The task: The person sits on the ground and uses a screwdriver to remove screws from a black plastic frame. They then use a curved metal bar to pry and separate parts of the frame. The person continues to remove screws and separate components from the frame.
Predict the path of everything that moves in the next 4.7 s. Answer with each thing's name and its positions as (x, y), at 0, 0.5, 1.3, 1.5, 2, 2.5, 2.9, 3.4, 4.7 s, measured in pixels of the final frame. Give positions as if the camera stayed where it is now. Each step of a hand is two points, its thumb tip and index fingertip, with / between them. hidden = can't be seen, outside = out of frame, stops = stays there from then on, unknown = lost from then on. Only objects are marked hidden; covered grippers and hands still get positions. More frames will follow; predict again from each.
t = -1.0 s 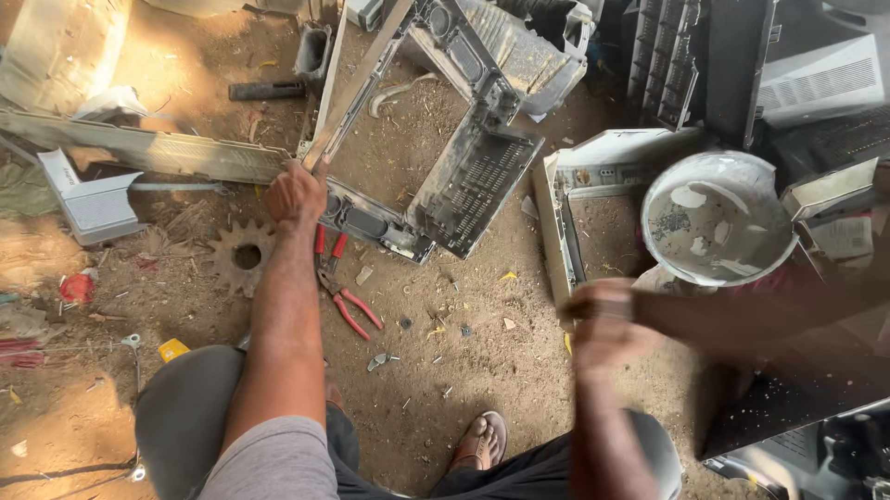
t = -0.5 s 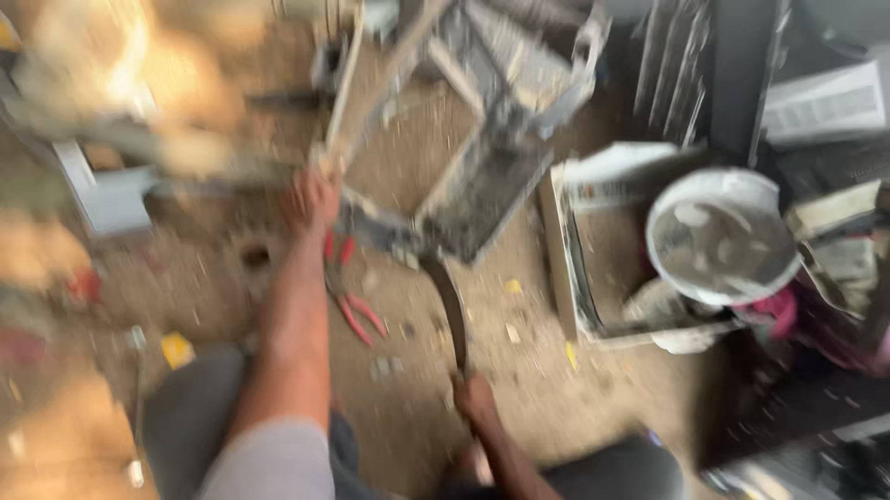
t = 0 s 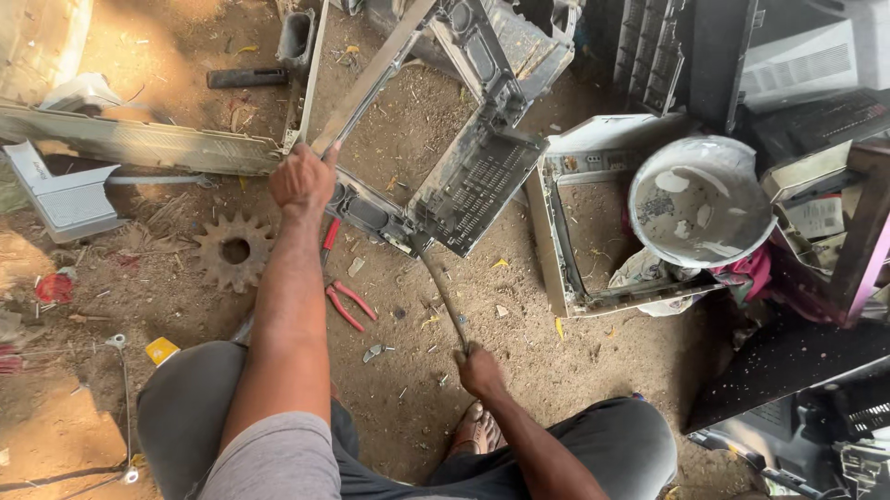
black plastic TV frame: (424, 128) (400, 118) (398, 121) (404, 133) (424, 124) (398, 154) (421, 132) (413, 149) (418, 246)
curved metal machete blade: (448, 303) (716, 414) (626, 381) (449, 303) (451, 299) (509, 283) (604, 352) (544, 232) (548, 237)
left hand: (335, 145)/(306, 163) (314, 147)/(300, 177) (313, 147)/(298, 172) (312, 151)/(298, 168) (339, 143)/(315, 162) (321, 150)/(308, 179) (331, 154)/(313, 176) (332, 150)/(312, 177) (326, 213)/(303, 214)
right hand: (454, 349)/(459, 362) (537, 309)/(527, 312) (482, 319)/(490, 313) (447, 351)/(457, 354) (446, 346)/(448, 361) (498, 359)/(498, 358) (517, 298)/(512, 302) (504, 299)/(504, 317) (521, 295)/(521, 303)

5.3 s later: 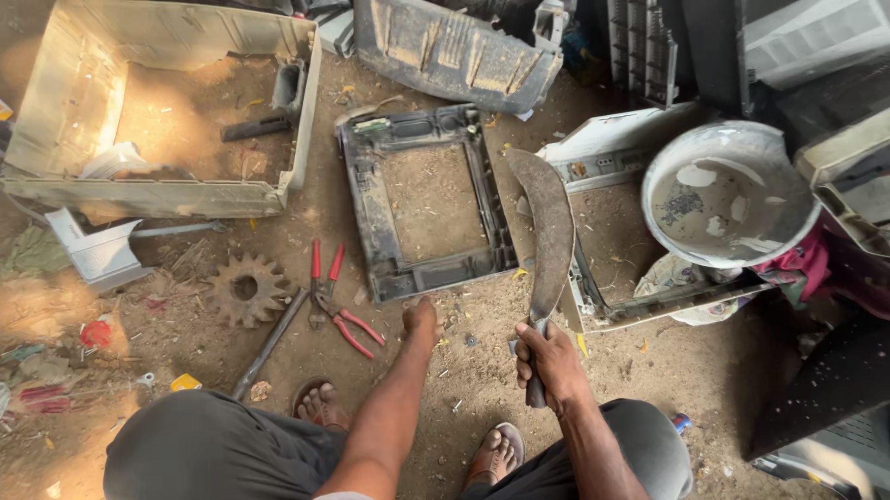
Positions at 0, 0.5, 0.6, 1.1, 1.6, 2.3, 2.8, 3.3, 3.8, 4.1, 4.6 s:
black plastic TV frame: (428, 203) (426, 193) (423, 191) (407, 150) (408, 163) (408, 170) (411, 173) (423, 176) (422, 188) (420, 203) (424, 219)
curved metal machete blade: (552, 257) (530, 263) (522, 259) (472, 282) (720, 435) (683, 463) (488, 278) (474, 338) (451, 353) (459, 348) (459, 348)
left hand: (412, 284)/(415, 303) (374, 205)/(352, 207) (371, 210)/(357, 215) (349, 212)/(344, 219) (357, 220)/(349, 222) (356, 220)/(348, 218) (356, 218)/(352, 217) (353, 220)/(349, 227) (374, 217)/(367, 231) (360, 248)/(350, 255) (358, 251)/(348, 258)
right hand: (521, 322)/(528, 334) (513, 320)/(515, 343) (509, 317)/(511, 339) (471, 336)/(476, 342) (549, 310)/(530, 310) (532, 315)/(528, 308) (474, 340)/(468, 361) (470, 372)/(471, 391) (440, 388)/(454, 396) (510, 239)/(540, 231) (536, 223)/(535, 227)

